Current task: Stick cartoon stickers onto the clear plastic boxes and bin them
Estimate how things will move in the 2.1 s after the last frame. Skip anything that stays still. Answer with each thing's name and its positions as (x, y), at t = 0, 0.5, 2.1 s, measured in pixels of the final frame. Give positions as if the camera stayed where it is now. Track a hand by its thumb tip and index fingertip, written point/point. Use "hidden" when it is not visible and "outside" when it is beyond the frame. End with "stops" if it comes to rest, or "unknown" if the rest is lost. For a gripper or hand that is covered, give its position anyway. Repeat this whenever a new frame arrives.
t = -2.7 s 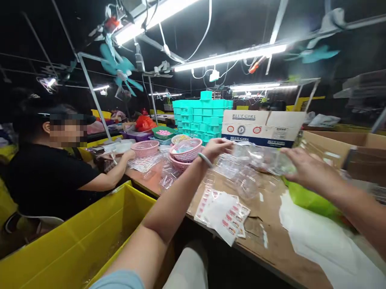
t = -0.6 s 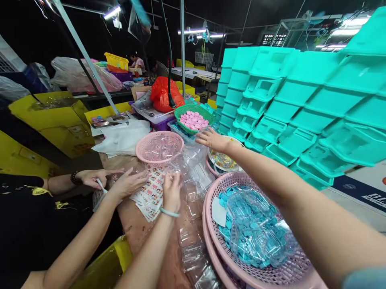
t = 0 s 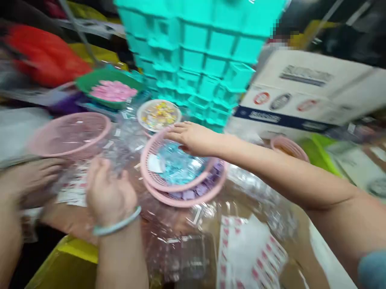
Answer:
left hand: (108, 158)/(103, 151) outside unknown
right hand: (180, 145)/(162, 139) outside outside

